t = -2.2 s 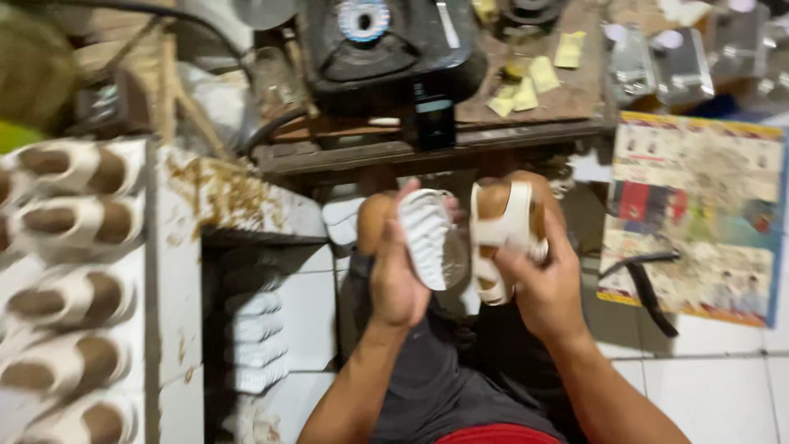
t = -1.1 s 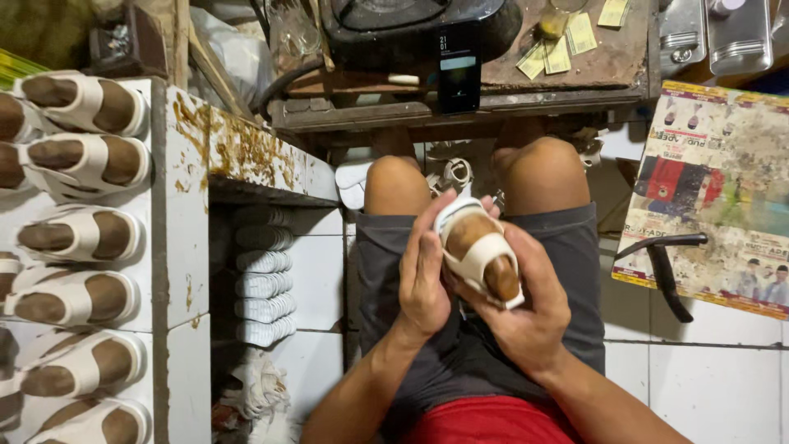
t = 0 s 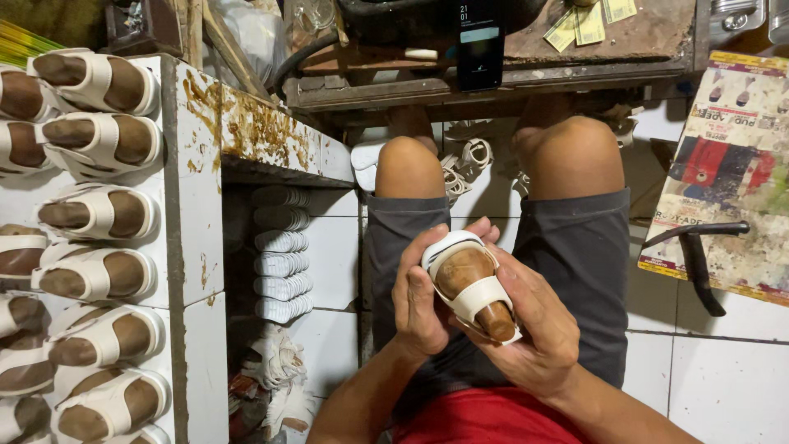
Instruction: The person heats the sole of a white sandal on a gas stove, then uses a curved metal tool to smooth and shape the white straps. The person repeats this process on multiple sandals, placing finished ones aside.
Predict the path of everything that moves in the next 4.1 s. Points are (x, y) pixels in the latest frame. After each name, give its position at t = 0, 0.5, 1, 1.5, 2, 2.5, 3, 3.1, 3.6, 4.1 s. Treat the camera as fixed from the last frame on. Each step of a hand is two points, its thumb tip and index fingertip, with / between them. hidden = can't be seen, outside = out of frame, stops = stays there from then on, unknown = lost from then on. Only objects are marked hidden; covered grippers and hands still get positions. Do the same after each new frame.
white sandal upper on wooden last: (473, 291) (477, 289) (486, 291) (510, 305) (563, 329) (532, 375) (515, 387) (513, 386) (512, 380) (455, 292)
white rubber sole: (444, 248) (447, 248) (454, 258) (474, 275) (540, 289) (525, 324) (507, 338) (506, 337) (505, 338) (488, 269)
left hand: (414, 274)/(443, 230) (415, 276)/(444, 235) (425, 285)/(449, 242) (443, 264)/(469, 255) (495, 362)/(524, 292) (492, 336)/(524, 321) (473, 350)/(503, 338) (471, 349)/(503, 338) (502, 380)/(510, 335) (450, 267)/(453, 224)
right hand: (451, 316)/(500, 266) (455, 320)/(502, 261) (464, 324)/(507, 260) (504, 336)/(522, 279) (607, 344)/(612, 279) (542, 380)/(556, 328) (518, 395)/(535, 342) (516, 394)/(534, 341) (517, 382)/(535, 314) (529, 334)/(534, 264)

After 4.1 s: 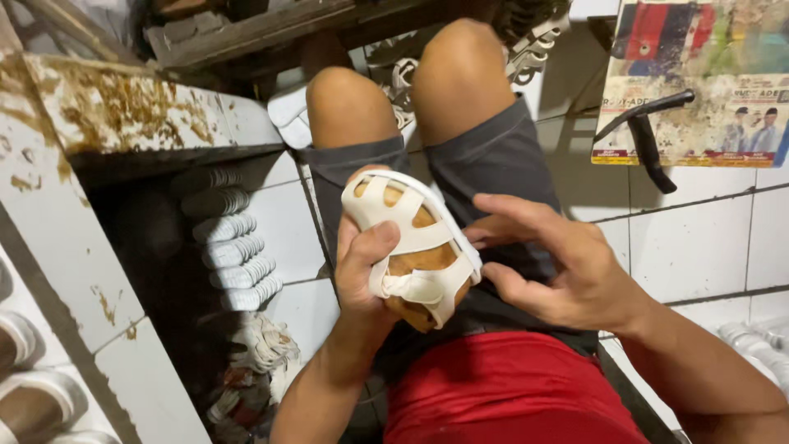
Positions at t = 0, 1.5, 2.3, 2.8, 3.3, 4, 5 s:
white sandal upper on wooden last: (407, 250) (414, 67) (426, 239) (433, 252) (491, 212) (428, 203) (434, 194)
white rubber sole: (438, 215) (411, 91) (457, 216) (460, 217) (463, 168) (459, 188) (466, 184)
dark metal cobbler's hammer: (642, 127) (642, 127) (642, 127) (642, 127) (642, 127) (638, 117) (567, 144)
left hand: (393, 226)/(389, 172) (439, 86)/(414, 30) (398, 236)/(412, 157) (425, 267)/(423, 185) (446, 208)/(435, 147) (398, 185)/(414, 128) (420, 183)/(441, 140)
right hand: (495, 272)/(486, 197) (458, 97)/(447, 42) (473, 225)/(462, 163) (482, 231)/(463, 189) (512, 276)/(494, 136) (619, 130)/(639, 79) (510, 183)/(486, 171)

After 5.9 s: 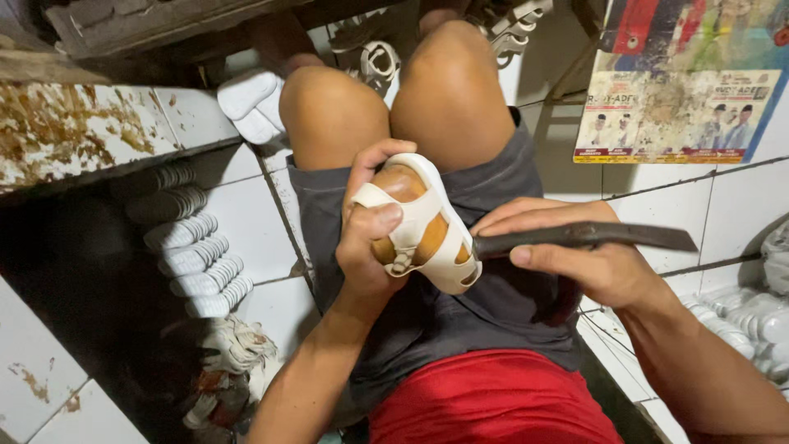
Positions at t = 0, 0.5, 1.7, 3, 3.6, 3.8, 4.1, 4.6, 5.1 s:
white sandal upper on wooden last: (418, 226) (412, 216) (457, 244) (429, 228) (428, 221) (424, 222) (418, 219) (423, 231) (426, 225)
white rubber sole: (452, 215) (435, 186) (467, 223) (465, 194) (468, 199) (463, 193) (455, 187) (459, 203) (460, 191)
dark metal cobbler's hammer: (582, 239) (592, 257) (563, 135) (592, 242) (585, 264) (578, 261) (574, 236) (574, 209) (582, 182)
left hand: (382, 213)/(403, 148) (352, 201)/(367, 160) (483, 270)/(457, 212) (427, 194)/(426, 174) (418, 180)/(427, 166) (427, 190)/(419, 168) (425, 192)/(416, 167) (427, 201)/(423, 174) (447, 212)/(429, 180)
right hand: (526, 261)/(497, 240) (555, 257)/(513, 229) (517, 210)/(476, 206) (521, 251)/(498, 222) (521, 259)/(505, 230) (508, 257)/(491, 226) (504, 246)/(486, 221) (512, 224)/(487, 201) (518, 213)/(487, 187)

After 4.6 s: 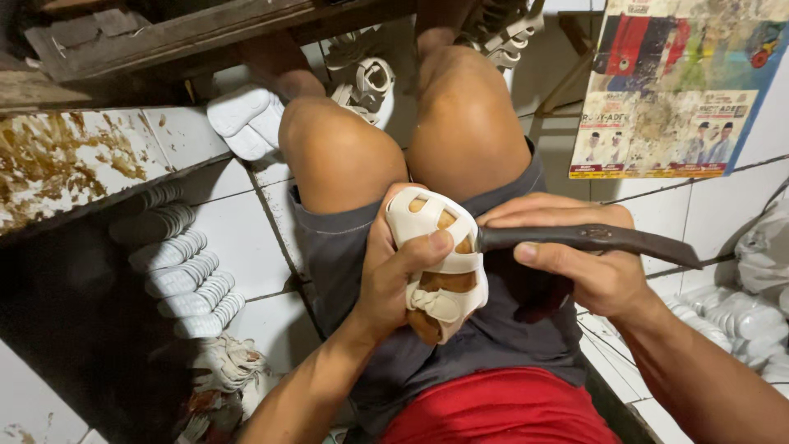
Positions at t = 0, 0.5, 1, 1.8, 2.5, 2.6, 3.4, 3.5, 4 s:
white sandal upper on wooden last: (438, 263) (441, 257) (445, 253) (469, 256) (361, 212) (366, 223) (380, 332) (386, 346) (418, 402)
white rubber sole: (473, 234) (475, 222) (470, 217) (481, 235) (397, 167) (403, 178) (425, 280) (432, 294) (470, 330)
dark metal cobbler's hammer: (587, 239) (594, 214) (605, 205) (634, 196) (603, 292) (616, 308) (662, 352) (678, 358) (695, 362)
left hand: (443, 233)/(435, 204) (463, 244)/(442, 210) (482, 260)/(455, 222) (501, 277)/(474, 240) (344, 217)/(338, 161) (361, 223)/(349, 168) (438, 371)/(201, 283) (448, 389)/(189, 310) (486, 367)/(339, 442)
right hand: (526, 254)/(500, 231) (533, 243)/(501, 218) (533, 242)/(504, 217) (544, 249)/(502, 234) (577, 295)/(513, 233) (570, 308)/(522, 245) (600, 361)/(546, 305) (595, 365)/(551, 312) (596, 377)/(551, 329)

